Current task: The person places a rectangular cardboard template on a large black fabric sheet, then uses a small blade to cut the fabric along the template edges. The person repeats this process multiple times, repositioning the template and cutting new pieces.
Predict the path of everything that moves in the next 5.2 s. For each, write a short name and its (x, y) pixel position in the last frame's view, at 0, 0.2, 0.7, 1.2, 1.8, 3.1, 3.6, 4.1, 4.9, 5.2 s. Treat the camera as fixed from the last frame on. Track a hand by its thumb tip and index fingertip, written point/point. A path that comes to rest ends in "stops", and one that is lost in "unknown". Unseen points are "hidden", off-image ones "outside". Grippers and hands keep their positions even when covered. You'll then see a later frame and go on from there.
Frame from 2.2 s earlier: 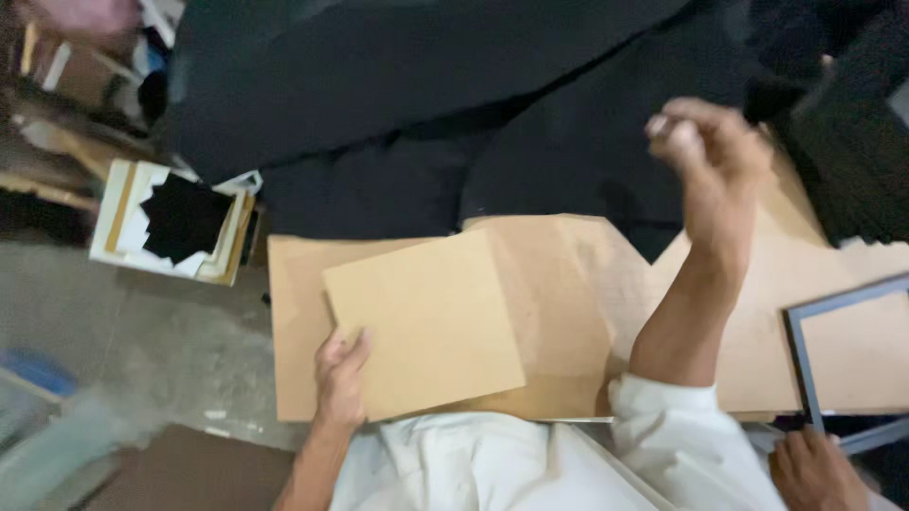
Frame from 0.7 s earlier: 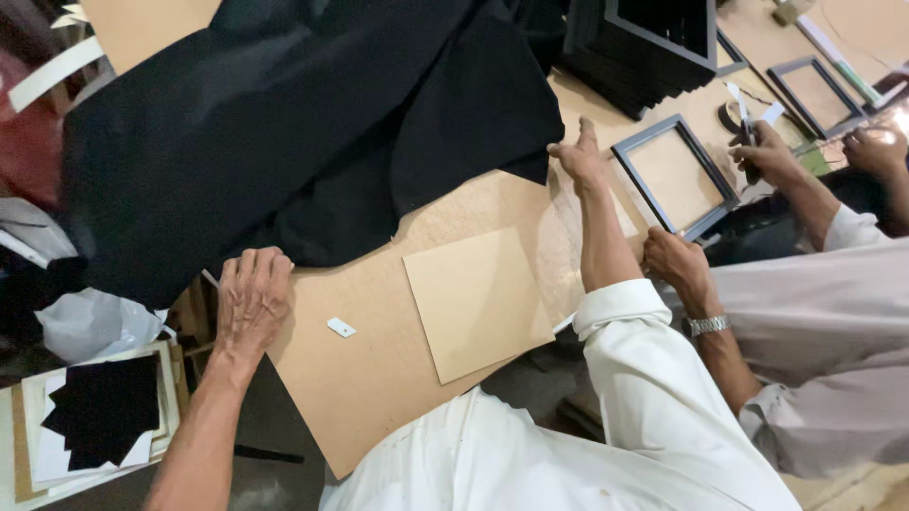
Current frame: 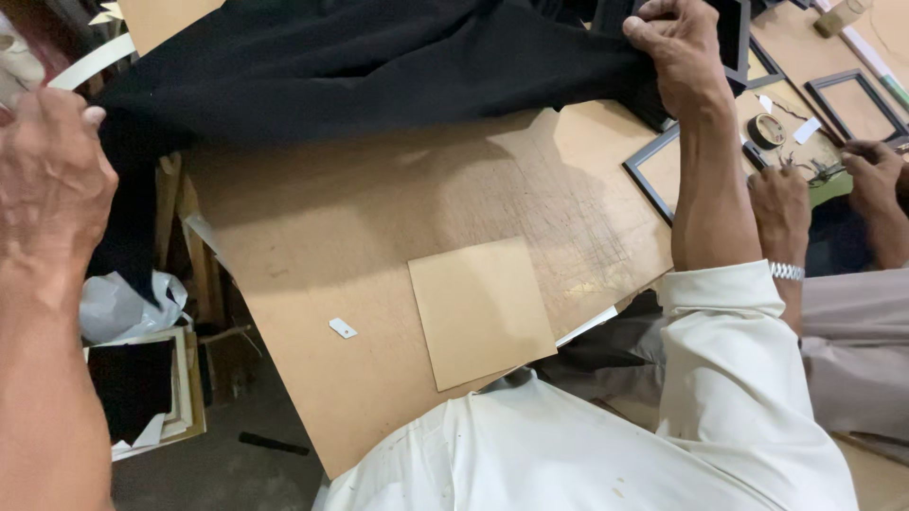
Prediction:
tan cardboard template: (480, 312) (480, 312) (480, 312) (480, 312) (480, 312) (480, 312) (480, 312) (480, 312) (491, 329) (474, 345)
large black fabric sheet: (355, 71) (367, 85) (352, 118) (329, 164) (332, 193) (372, 131) (385, 132) (395, 178) stops
left hand: (91, 124)/(71, 138) (80, 136)/(64, 148) (83, 145)/(74, 143) (379, 283)/(357, 270) (424, 289)/(412, 275) (340, 177)/(329, 169) (334, 166)/(315, 153) (449, 297)/(450, 287) (470, 358)/(442, 324) (430, 364)/(398, 331)
right hand: (622, 26)/(634, 21) (618, 47)/(619, 44) (534, 212)/(531, 187) (501, 261)/(496, 237) (518, 297)/(527, 262) (529, 132)/(536, 133) (570, 134)/(587, 133) (550, 268)/(552, 253) (534, 322)/(557, 299) (522, 353)/(529, 336)

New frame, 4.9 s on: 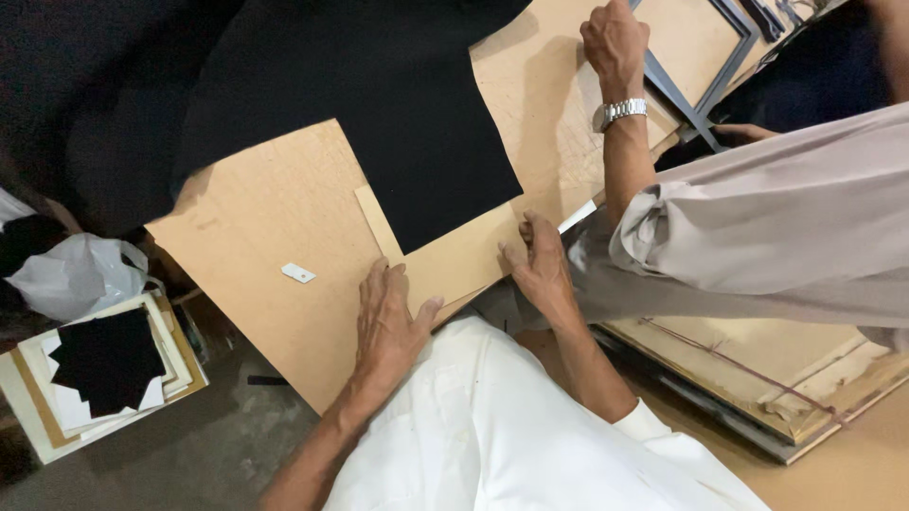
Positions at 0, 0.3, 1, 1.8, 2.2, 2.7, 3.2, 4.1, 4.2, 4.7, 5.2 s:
tan cardboard template: (457, 261) (445, 281) (427, 153) (424, 164) stops
left hand: (436, 299)/(399, 265) (392, 312)/(352, 279) (359, 191)/(361, 167) (371, 204)/(364, 185) (378, 206)/(364, 187) (380, 204)/(366, 185) (382, 205)/(370, 190) (375, 206)/(364, 188) stops
right hand: (508, 244)/(531, 213) (497, 280)/(504, 260) (503, 179)/(503, 151) (505, 176)/(499, 155) (507, 175)/(503, 155) (507, 174)/(504, 153) (509, 175)/(508, 155) (501, 177)/(500, 159) stops

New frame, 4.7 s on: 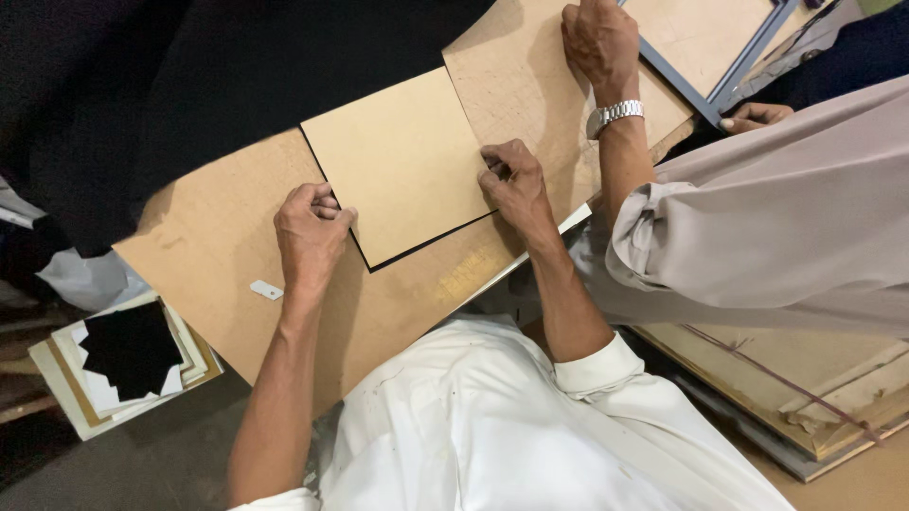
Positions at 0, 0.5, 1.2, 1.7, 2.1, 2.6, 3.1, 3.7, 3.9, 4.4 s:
tan cardboard template: (401, 165) (405, 164) (414, 159) stops
small metal blade: (266, 290) (266, 290) (266, 290) (274, 289) (380, 308) (437, 276) (292, 208) outside (278, 77) (312, 107)
left hand: (349, 212)/(335, 193) (353, 207)/(337, 192) (351, 205)/(337, 187) (265, 297)/(271, 287) (353, 315)/(361, 301) (414, 271)/(397, 239) (441, 183)/(395, 159) (450, 199)/(396, 129) (448, 208)/(393, 112) (440, 202)/(407, 119)
right hand: (483, 175)/(481, 154) (486, 172)/(485, 149) (501, 165)/(504, 137) (471, 242)/(469, 224) (392, 318)/(377, 286) (444, 275)/(433, 258) (315, 227)/(291, 203) (265, 2)/outside (288, 66)/(280, 66) (329, 103)/(311, 97)

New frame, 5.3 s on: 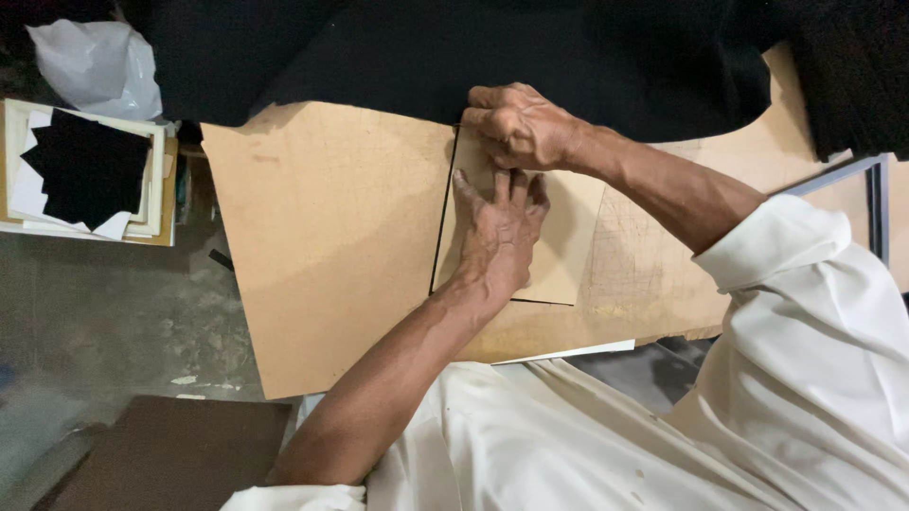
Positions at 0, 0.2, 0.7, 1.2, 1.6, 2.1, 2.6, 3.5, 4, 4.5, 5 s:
tan cardboard template: (533, 224) (533, 224) (533, 224) (533, 224) (511, 233) (528, 297) (608, 321) (614, 350) (514, 330) (494, 330) (532, 318)
small metal blade: (463, 122) (488, 134) (624, 158) (655, 174) (662, 182) stops
small square black fabric piece: hidden hidden hidden hidden hidden (520, 187) (502, 244) (491, 253) (443, 260) (430, 229) (420, 291)
left hand: (517, 273)/(538, 178) (518, 278)/(538, 180) (532, 287)/(543, 181) (522, 295)/(533, 183) (466, 303)/(430, 248) (444, 302)/(443, 283) (445, 218)/(439, 218) (432, 239)/(415, 227) (425, 252)/(437, 210) (452, 176)/(472, 125) (387, 236)/(386, 209)
right hand: (490, 140)/(484, 130) (508, 146)/(507, 139) (642, 173)/(632, 164) (668, 176)/(659, 160) (556, 283)/(593, 262) (590, 338)/(600, 318) (644, 374)/(653, 359) (637, 406)/(647, 391) (566, 376)/(574, 358) (558, 363)/(569, 345) (584, 359)/(590, 337)

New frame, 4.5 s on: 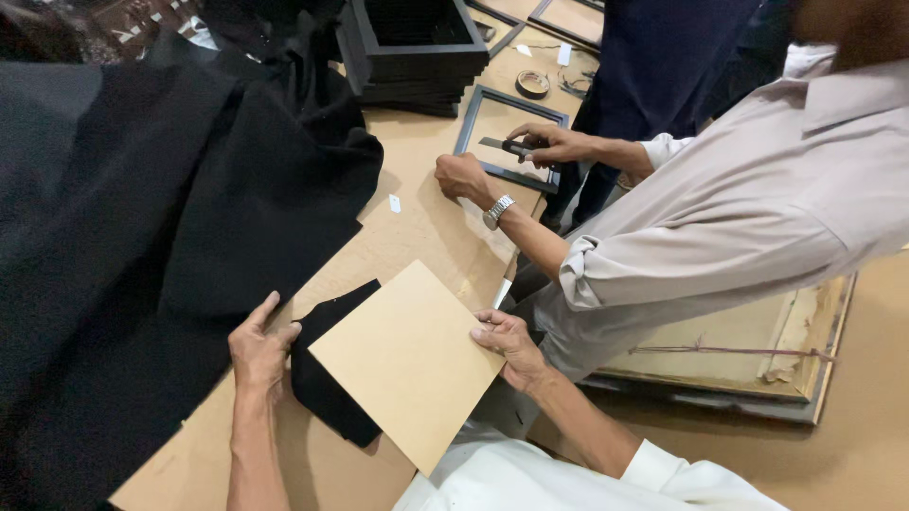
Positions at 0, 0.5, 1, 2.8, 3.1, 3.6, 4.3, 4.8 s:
tan cardboard template: (409, 362) (403, 328) (374, 353) (352, 352) (353, 373) stops
small square black fabric piece: (324, 366) (338, 396) (134, 463) hidden hidden hidden hidden hidden
left hand: (298, 327)/(278, 294) (287, 395)/(269, 382) (126, 507)/(131, 472) (297, 217)/(303, 178) (352, 474)/(365, 427) outside/(412, 474) (441, 487)/(431, 447) (552, 471)/(666, 477)
right hand: (474, 332)/(471, 318) (471, 311)/(464, 299) (437, 332)/(432, 318) (423, 317)/(428, 304) (429, 364)/(431, 340) (405, 355)/(407, 332) stops

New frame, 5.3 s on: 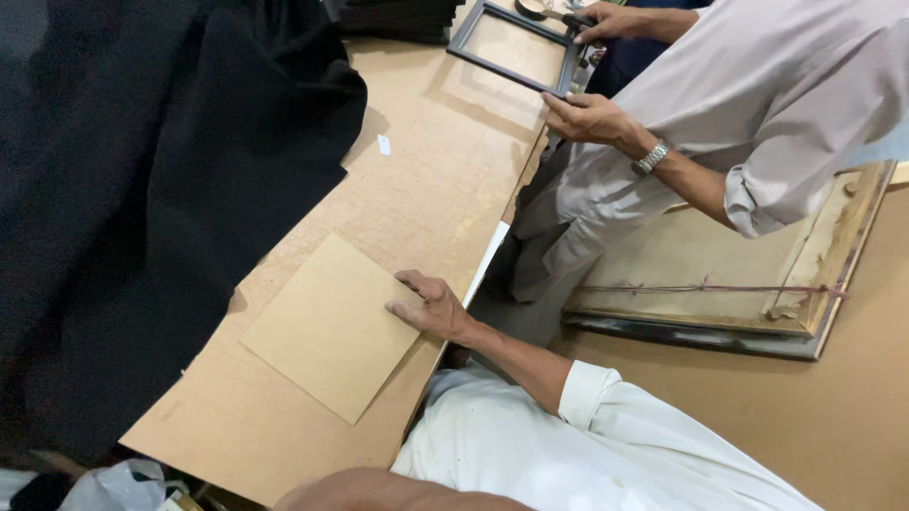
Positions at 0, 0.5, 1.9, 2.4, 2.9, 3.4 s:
right hand: (393, 309)/(392, 281) (393, 306)/(395, 281) (391, 276)/(394, 262) (396, 272)/(396, 260) (365, 195)/(362, 177) (383, 130)/(399, 107)

